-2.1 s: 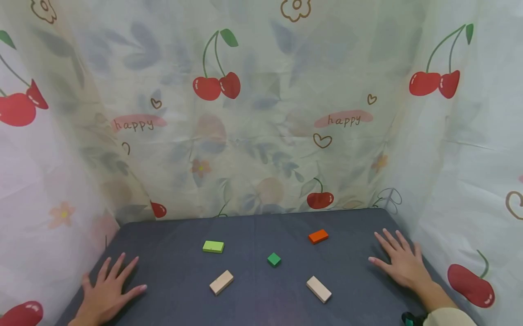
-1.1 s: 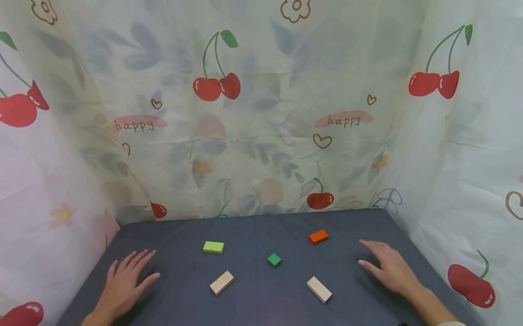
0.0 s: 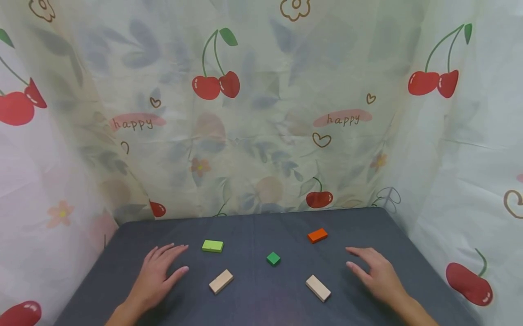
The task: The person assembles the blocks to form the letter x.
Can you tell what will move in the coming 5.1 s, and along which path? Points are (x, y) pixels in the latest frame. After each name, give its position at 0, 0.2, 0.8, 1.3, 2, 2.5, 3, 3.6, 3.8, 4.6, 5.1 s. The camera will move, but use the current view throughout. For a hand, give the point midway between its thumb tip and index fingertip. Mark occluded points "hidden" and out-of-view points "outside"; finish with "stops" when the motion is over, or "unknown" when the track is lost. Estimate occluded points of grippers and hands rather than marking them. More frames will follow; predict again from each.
left hand: (192, 253) (197, 253) (214, 257) (230, 258) (248, 254) (259, 249) (267, 246) (270, 249) stops
right hand: (344, 253) (344, 253) (337, 257) (329, 261) (317, 266) (312, 271) (310, 275) (308, 279) stops

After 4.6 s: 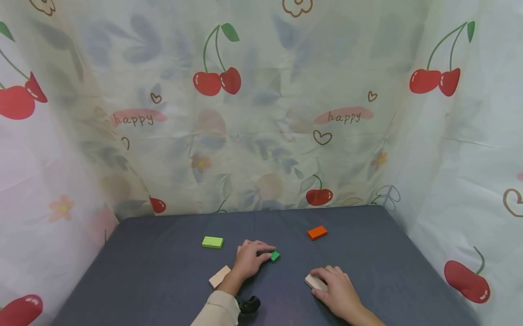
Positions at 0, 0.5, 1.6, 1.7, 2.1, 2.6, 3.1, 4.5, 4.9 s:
plain wooden block: (315, 283) (315, 282) (310, 274) (309, 273) (304, 273) (298, 269) (293, 264) (285, 264) (285, 265)
right hand: (308, 279) (308, 278) (304, 269) (303, 268) (298, 267) (293, 263) (288, 259) (281, 259) (280, 259)

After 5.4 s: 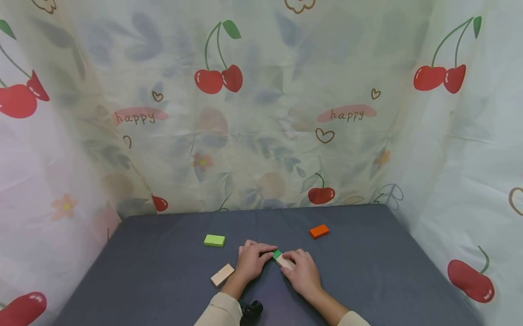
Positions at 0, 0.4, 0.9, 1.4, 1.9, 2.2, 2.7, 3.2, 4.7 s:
left hand: (274, 246) (274, 246) (276, 248) (277, 252) (279, 256) (283, 260) stops
right hand: (281, 259) (281, 259) (283, 252) (289, 246) (295, 246) (298, 247) (305, 249) (309, 242) (310, 231)

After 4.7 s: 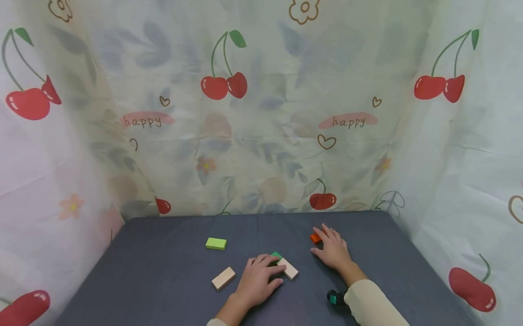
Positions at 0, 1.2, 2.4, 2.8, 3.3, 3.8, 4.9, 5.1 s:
red-orange block: (316, 237) (314, 246) (303, 246) (295, 249) (290, 251) stops
right hand: (311, 235) (307, 243) (298, 243) (290, 246) (285, 249) stops

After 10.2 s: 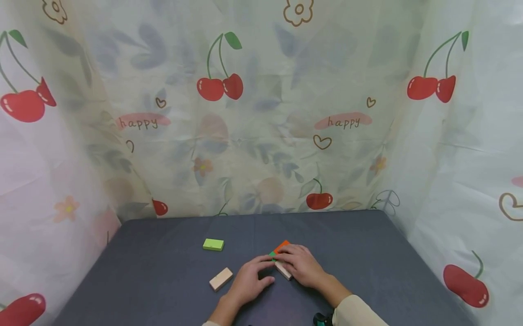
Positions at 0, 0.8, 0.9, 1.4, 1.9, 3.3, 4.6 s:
plain wooden block: (221, 279) (221, 279) (221, 279) (221, 279) (221, 279) (223, 277) (227, 269)
left hand: (275, 267) (261, 260) (258, 260) (240, 263) (231, 270) (227, 274) (231, 266)

